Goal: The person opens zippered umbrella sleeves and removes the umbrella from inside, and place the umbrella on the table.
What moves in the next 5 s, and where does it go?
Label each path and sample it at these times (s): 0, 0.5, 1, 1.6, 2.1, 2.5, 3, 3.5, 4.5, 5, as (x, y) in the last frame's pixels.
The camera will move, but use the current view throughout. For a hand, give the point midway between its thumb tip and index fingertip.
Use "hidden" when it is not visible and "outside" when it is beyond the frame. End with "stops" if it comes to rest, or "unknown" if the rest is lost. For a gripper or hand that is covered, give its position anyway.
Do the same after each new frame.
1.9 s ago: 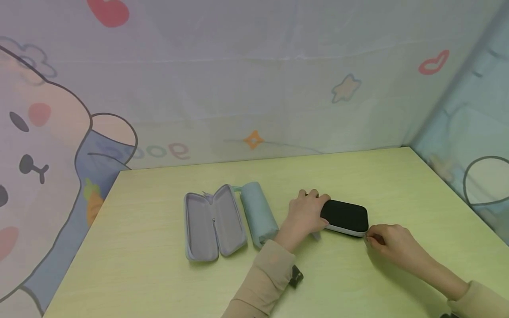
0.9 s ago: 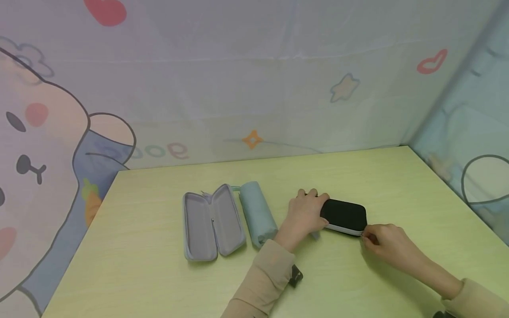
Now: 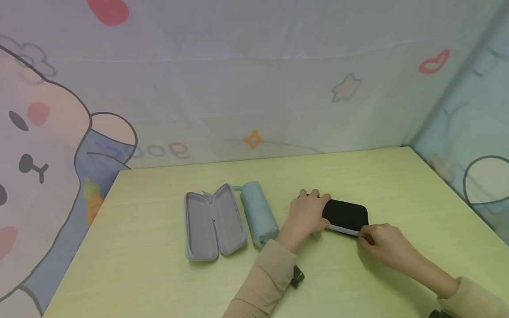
right hand: (352, 236) (350, 236) (349, 236) (344, 235) (340, 235) (339, 234) (339, 233) (336, 232) (328, 231) (328, 229)

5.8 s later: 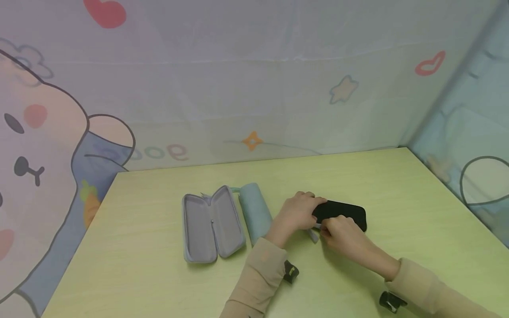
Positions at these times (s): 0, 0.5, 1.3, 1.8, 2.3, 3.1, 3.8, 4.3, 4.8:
left hand: (315, 205) (315, 205) (314, 207) (313, 207) (315, 207) (322, 218) (322, 214) (323, 207) (330, 206)
right hand: (322, 229) (321, 229) (321, 229) (328, 218) (327, 204) (324, 199) (326, 198) (330, 199) (334, 198)

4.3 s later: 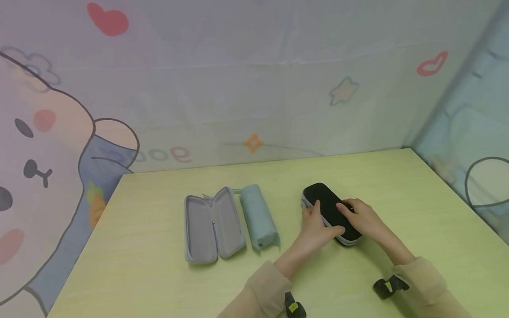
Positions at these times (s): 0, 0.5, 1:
left hand: (323, 209) (331, 207) (338, 212)

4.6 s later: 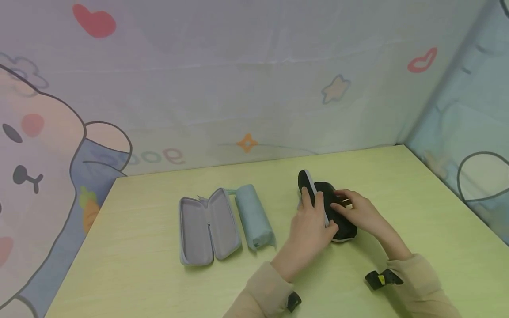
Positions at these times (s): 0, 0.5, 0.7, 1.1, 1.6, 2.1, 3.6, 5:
black zippered umbrella case: (326, 208) (325, 208) (325, 209) (323, 210) (319, 211) (317, 214) stops
black folded umbrella: (336, 210) (336, 210) (336, 210) (336, 210) (330, 211) (330, 211) (330, 204) (355, 194)
left hand: (319, 203) (319, 205) (318, 207) (312, 209) (306, 211) (296, 210) (292, 213) (292, 214)
right hand: (326, 195) (324, 197) (323, 198) (320, 202) (320, 206) (320, 208) (322, 196) (345, 186)

